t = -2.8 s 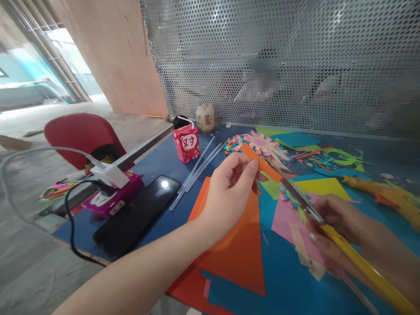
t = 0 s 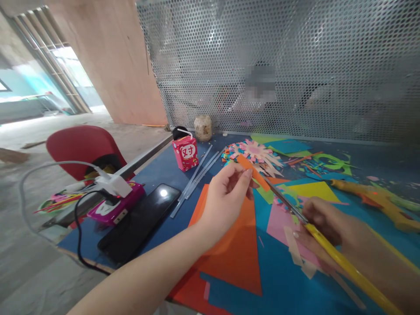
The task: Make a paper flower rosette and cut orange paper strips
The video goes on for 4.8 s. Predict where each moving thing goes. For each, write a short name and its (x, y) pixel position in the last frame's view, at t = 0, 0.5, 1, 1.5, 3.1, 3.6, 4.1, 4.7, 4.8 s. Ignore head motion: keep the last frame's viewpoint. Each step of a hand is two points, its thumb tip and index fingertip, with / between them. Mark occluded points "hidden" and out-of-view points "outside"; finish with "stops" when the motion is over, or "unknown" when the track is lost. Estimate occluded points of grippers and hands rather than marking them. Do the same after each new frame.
orange paper strip: (253, 172) (254, 172) (254, 173) (256, 176) (259, 179) (263, 181) (263, 182) (270, 187) (270, 187)
left hand: (252, 170)/(250, 184) (252, 172)/(250, 184) (252, 172)/(250, 183) (253, 174)/(251, 184) (258, 176)/(256, 190) (262, 178)/(260, 193) (254, 174)/(257, 185) (262, 179)/(261, 193) (263, 179)/(260, 193)

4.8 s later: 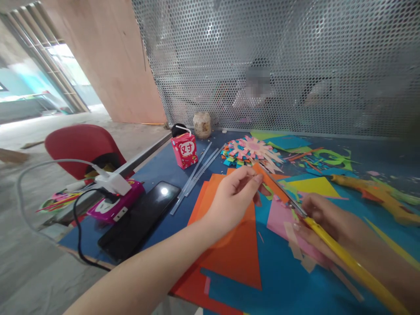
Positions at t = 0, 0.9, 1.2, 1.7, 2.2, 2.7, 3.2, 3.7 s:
yellow-handled scissors: (313, 226) (312, 223) (311, 224) (312, 221) (315, 218) (313, 214) (310, 213) (314, 212)
orange paper strip: (270, 182) (276, 188) (275, 187) (280, 193) (278, 197) (232, 202) hidden hidden
left hand: (262, 175)/(260, 189) (267, 180)/(264, 193) (267, 178)/(264, 192) (272, 185)/(270, 199) (268, 186)/(265, 199) (230, 189)/(225, 195) (264, 245)/(241, 215) (259, 204)/(246, 204)
right hand: (290, 218)/(306, 224) (289, 218)/(307, 224) (289, 218)/(308, 226) (290, 216)/(306, 222) (289, 215)/(312, 218) (292, 208)/(313, 212) (292, 210)/(313, 211) (295, 208)/(316, 208)

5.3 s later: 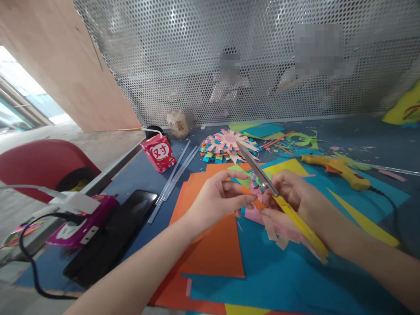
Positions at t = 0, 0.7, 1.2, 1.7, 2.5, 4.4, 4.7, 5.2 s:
orange paper strip: (250, 196) (237, 174) (220, 163) (223, 165) (224, 165) (221, 163) stops
left hand: (259, 199)/(249, 181) (245, 182)/(230, 172) (228, 168)/(211, 167) (232, 172)/(215, 170) (230, 170)/(217, 170) (227, 168)/(217, 169) (227, 167)/(216, 168) (222, 164)/(212, 162)
right hand: (256, 213)/(273, 195) (259, 203)/(272, 194) (259, 204)/(268, 172) (263, 202)/(265, 174) (262, 206)/(265, 174) (263, 208)/(261, 179) stops

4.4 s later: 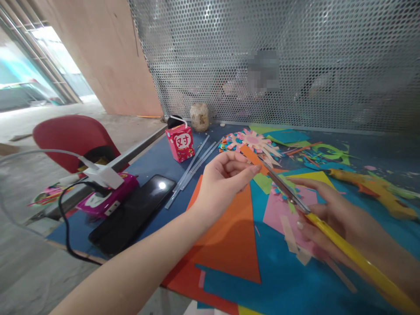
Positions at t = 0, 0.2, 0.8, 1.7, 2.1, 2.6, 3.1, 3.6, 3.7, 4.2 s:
orange paper strip: (254, 160) (254, 160) (254, 159) (258, 163) (263, 169) (263, 169) (263, 169) (264, 171) stops
left hand: (262, 166)/(247, 166) (262, 166)/(247, 165) (256, 162)/(243, 158) (262, 167)/(245, 163) (266, 172)/(250, 167) (264, 172)/(250, 168) (264, 171)/(250, 166) (263, 168)/(246, 162) stops

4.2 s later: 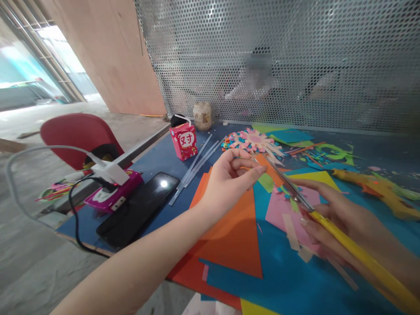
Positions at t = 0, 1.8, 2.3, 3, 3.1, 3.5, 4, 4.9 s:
yellow-handled scissors: (318, 218) (318, 218) (316, 218) (328, 198) (331, 194) (329, 186) (327, 182) (336, 170)
orange paper strip: (270, 170) (272, 175) (277, 182) (236, 190) hidden hidden hidden hidden
left hand: (269, 166)/(250, 161) (268, 169)/(252, 161) (273, 175)/(250, 159) (234, 186)/(236, 171) (236, 184)/(234, 166) (264, 218)/(264, 176) (275, 209)/(291, 189) (269, 182)/(273, 150)
right hand: (294, 213)/(291, 185) (294, 213)/(291, 185) (294, 213)/(289, 183) (304, 190)/(305, 172) (305, 186)/(309, 167) (308, 182)/(313, 164) (310, 175)/(314, 161) (324, 159)/(327, 155)

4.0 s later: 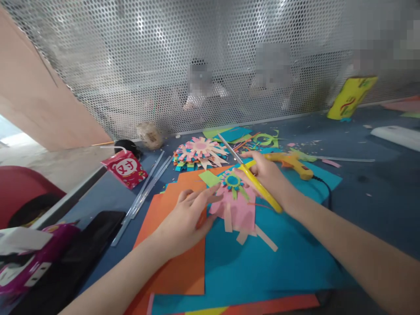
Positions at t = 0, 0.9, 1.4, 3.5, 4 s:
yellow-handled scissors: (248, 173) (255, 160) (253, 162) (231, 207) (231, 203)
left hand: (212, 213)/(221, 190) (203, 190)/(200, 160) (201, 205)/(200, 181) (198, 204)/(206, 196) (198, 219)/(206, 193)
right hand: (233, 173)/(239, 158) (242, 156)/(248, 150) (241, 159)/(248, 151) (225, 209)/(215, 180) (224, 209)/(214, 181)

